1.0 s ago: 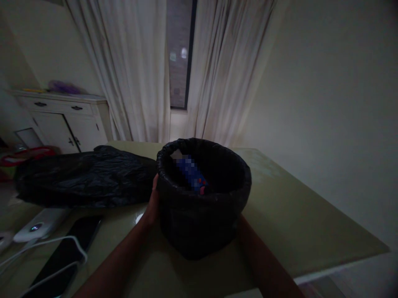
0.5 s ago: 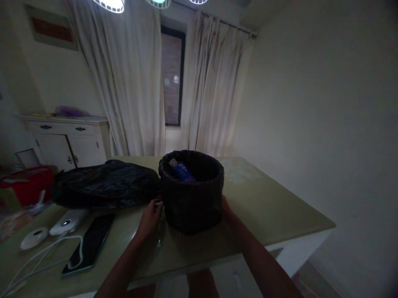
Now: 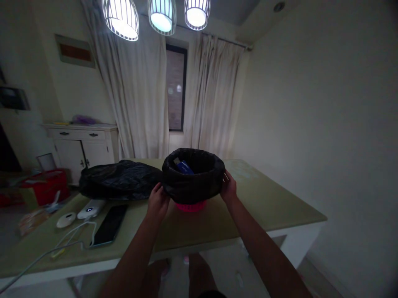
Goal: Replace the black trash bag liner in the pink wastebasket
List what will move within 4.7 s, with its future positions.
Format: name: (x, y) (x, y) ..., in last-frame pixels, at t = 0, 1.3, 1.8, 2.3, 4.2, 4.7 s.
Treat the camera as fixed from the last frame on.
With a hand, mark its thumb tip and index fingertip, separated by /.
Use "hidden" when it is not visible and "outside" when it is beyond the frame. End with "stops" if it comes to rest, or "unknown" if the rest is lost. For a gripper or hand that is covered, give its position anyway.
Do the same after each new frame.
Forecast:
filled black trash bag: (193, 178) (189, 173) (199, 166) (195, 166) (201, 185) (209, 184)
left hand: (166, 187)/(162, 182) (189, 190)/(190, 185) (170, 178)/(173, 173) (155, 128)/(142, 114) (176, 151)/(195, 168) (207, 175)/(207, 169)

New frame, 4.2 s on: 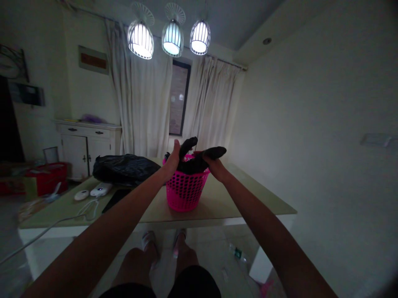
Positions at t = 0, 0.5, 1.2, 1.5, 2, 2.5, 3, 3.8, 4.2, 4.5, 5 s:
filled black trash bag: (192, 165) (196, 163) (203, 165) (201, 164) (202, 162) (196, 162) (194, 167) (192, 167) (189, 166) (190, 167) (193, 168)
left hand: (177, 138)/(188, 154) (195, 154)/(196, 155) (194, 167)/(191, 164) (193, 169)/(188, 167) (203, 157)/(191, 138) (204, 160)/(194, 146) (195, 148)/(189, 143) (187, 158)/(196, 151) (189, 147)/(188, 154) (191, 150)/(188, 157) (192, 153)/(189, 161)
right hand: (201, 157)/(197, 152) (212, 146)/(209, 136) (232, 173)/(231, 158) (234, 155)/(233, 156) (223, 146)/(223, 144) (202, 147)/(199, 147) (184, 158)/(187, 150) (190, 156)/(192, 155) (188, 167)/(188, 160) (187, 156)/(193, 161) (195, 145)/(196, 160)

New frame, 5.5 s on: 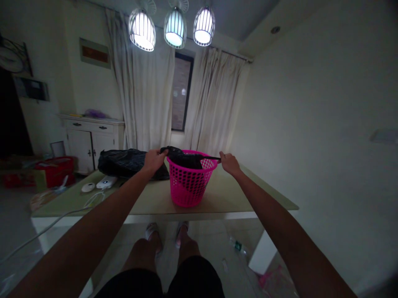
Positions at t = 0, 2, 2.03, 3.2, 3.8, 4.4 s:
filled black trash bag: (187, 161) (236, 190) (236, 190) (229, 189) stops
empty black trash bag: (129, 163) (129, 163) (136, 164) (137, 118) (140, 126) (185, 154)
left hand: (170, 150)/(169, 158) (145, 166)/(139, 164) (144, 167)/(138, 165) (158, 92)/(161, 70) (204, 106)/(203, 100) (166, 154)/(166, 152)
right hand: (218, 151)/(217, 161) (223, 177)/(225, 175) (222, 178)/(223, 175) (212, 151)/(211, 147) (204, 123)/(204, 120) (225, 127)/(229, 123)

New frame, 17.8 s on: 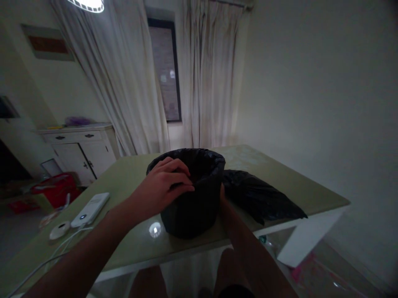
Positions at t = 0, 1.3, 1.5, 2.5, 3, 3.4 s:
filled black trash bag: (258, 196) (258, 196) (258, 196) (256, 189) (222, 96) (186, 164)
empty black trash bag: (188, 195) (128, 134) (135, 165) (117, 188) stops
left hand: (192, 183)/(192, 186) (104, 114)/(100, 109) (124, 167)/(115, 167) (162, 207)/(166, 199) (162, 210)/(166, 201) (129, 187)/(133, 180)

